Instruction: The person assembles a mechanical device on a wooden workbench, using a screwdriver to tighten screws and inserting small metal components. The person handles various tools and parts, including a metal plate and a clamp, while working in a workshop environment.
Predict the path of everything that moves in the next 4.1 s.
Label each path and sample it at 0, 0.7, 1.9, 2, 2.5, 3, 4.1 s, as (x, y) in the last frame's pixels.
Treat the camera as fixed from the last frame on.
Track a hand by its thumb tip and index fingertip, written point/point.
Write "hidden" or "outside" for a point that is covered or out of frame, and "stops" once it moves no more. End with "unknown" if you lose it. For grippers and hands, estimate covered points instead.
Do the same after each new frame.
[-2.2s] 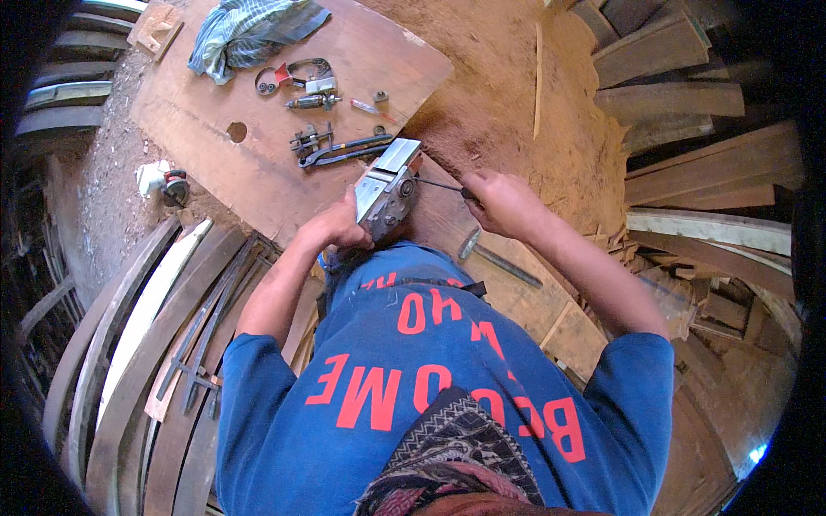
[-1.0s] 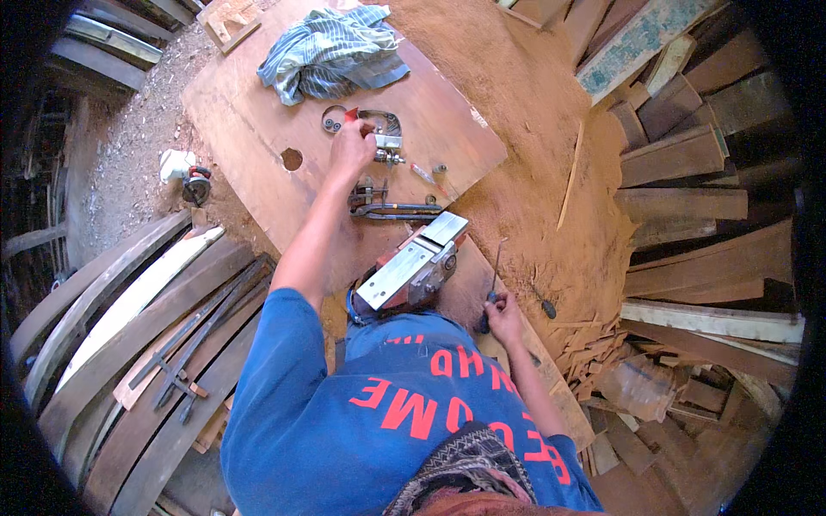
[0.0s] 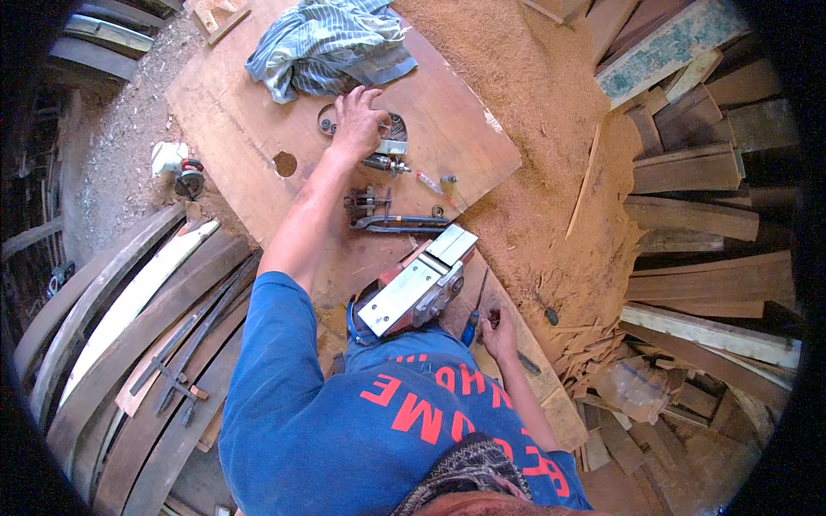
small metal screw: hidden hidden hidden (443, 277) (455, 338) (445, 369) hidden
left hand: (380, 131)/(387, 125) (388, 130)/(392, 132) (416, 245)/(418, 230) (427, 278)/(428, 262) (435, 338)/(446, 323) (435, 366)/(437, 362) (394, 311)/(381, 278)
right hand: (483, 320)/(492, 313) (496, 318)/(502, 310) (460, 302)/(471, 283) (449, 314)/(463, 292) (464, 352)/(467, 345) (456, 372)/(458, 366) (432, 302)/(435, 296)

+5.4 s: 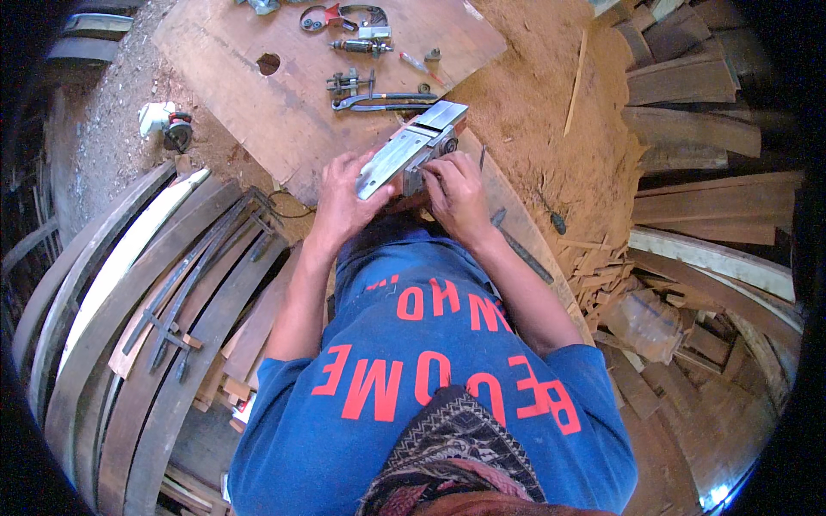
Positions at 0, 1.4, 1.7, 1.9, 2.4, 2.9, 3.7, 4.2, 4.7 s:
electric hand planer with silver base: (412, 152) (425, 140) (425, 140) (425, 140) (425, 140) (425, 140) (410, 153) stops
left hand: (385, 186)/(369, 154) (409, 181)/(404, 177) (410, 180)/(403, 176) (409, 179)/(404, 177) (400, 183)/(382, 146) (390, 177)/(366, 139) (385, 195)/(370, 166) stops
right hand: (427, 176)/(429, 167) (429, 190)/(434, 179) (429, 188)/(434, 177) (428, 185)/(427, 180) (428, 182)/(423, 183) (423, 186)/(419, 184) (422, 178)/(429, 173) stops

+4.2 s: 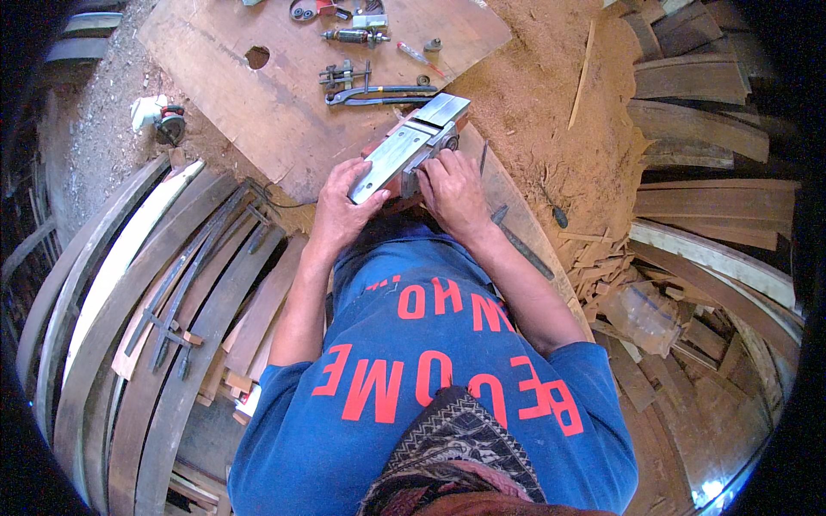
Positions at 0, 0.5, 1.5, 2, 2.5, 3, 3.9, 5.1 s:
left hand: (383, 195)/(369, 164) (384, 195)/(370, 164) (385, 195)/(371, 164) (385, 193)/(372, 165) (384, 193)/(374, 166) (387, 193)/(377, 166) (388, 193)/(379, 166) (398, 191)/(389, 168)

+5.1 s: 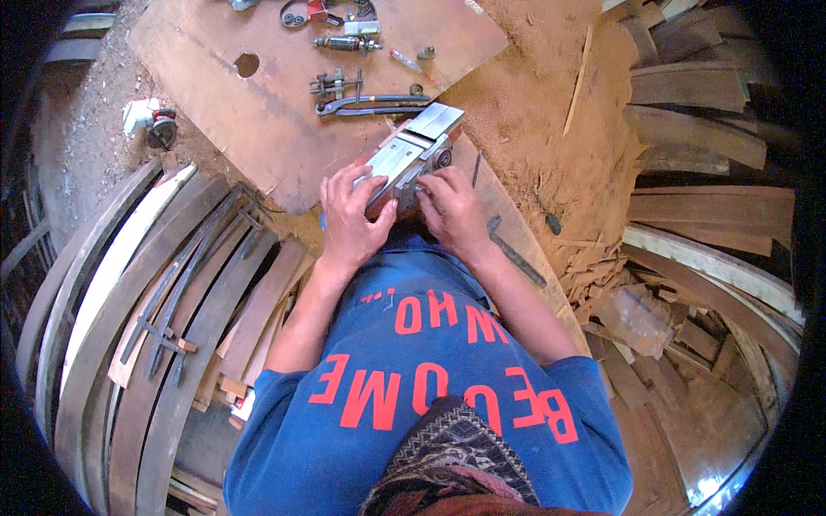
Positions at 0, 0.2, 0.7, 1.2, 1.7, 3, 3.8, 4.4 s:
small metal screw: (417, 188) (417, 189) (418, 191) (418, 193) (430, 210) (426, 227) (429, 229) hidden
left hand: (390, 205)/(381, 182) (389, 202)/(383, 182) (384, 199)/(380, 180) (385, 195)/(377, 181) (410, 212)/(419, 206) (425, 233)/(425, 234) (422, 233)/(426, 237) (417, 234)/(422, 240)
right hand: (424, 197)/(424, 182) (413, 192)/(414, 183) (410, 192)/(413, 187) (423, 200)/(430, 191) (440, 219)/(442, 208) (440, 235)/(437, 226) (439, 229)/(434, 228) (439, 245)/(442, 232)

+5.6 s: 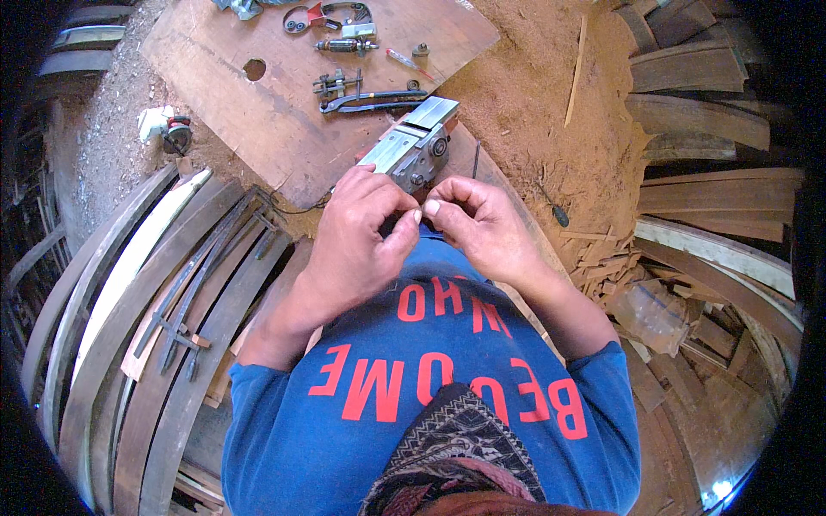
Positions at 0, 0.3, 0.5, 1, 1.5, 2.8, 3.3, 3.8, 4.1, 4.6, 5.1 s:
small metal screw: (422, 209) (417, 210) (418, 206) (419, 191) (418, 186) (406, 189) (421, 177) (409, 174) (408, 174) hidden hidden
left hand: (413, 217)/(406, 211) (412, 213)/(405, 211) (409, 213)/(404, 207) (411, 200)/(409, 197) (409, 189)/(419, 186) (401, 189)/(401, 185) (384, 181)/(379, 164) (353, 183)/(345, 168) stops
right hand: (430, 214)/(429, 213) (431, 211)/(430, 197) (429, 209)/(431, 198) (444, 183)/(447, 180) (427, 197)/(429, 185) (418, 202)/(422, 191) (428, 183)/(430, 175) (418, 182)/(418, 175) stops

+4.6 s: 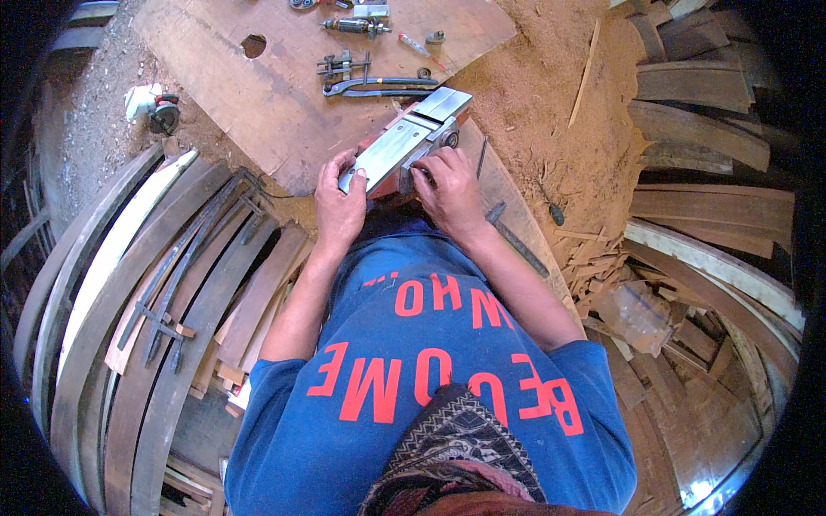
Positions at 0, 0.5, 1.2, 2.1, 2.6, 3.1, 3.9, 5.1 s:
left hand: (358, 171)/(352, 153) (359, 171)/(352, 154) (360, 171)/(351, 153) (358, 174)/(356, 156) (396, 189)/(376, 163) (399, 194)/(379, 168) stops
right hand: (416, 176)/(421, 168) (418, 174)/(421, 166) (424, 187)/(419, 172) (425, 192)/(418, 167) (436, 195)/(421, 169) (402, 1)/outside (385, 4)/outside outside

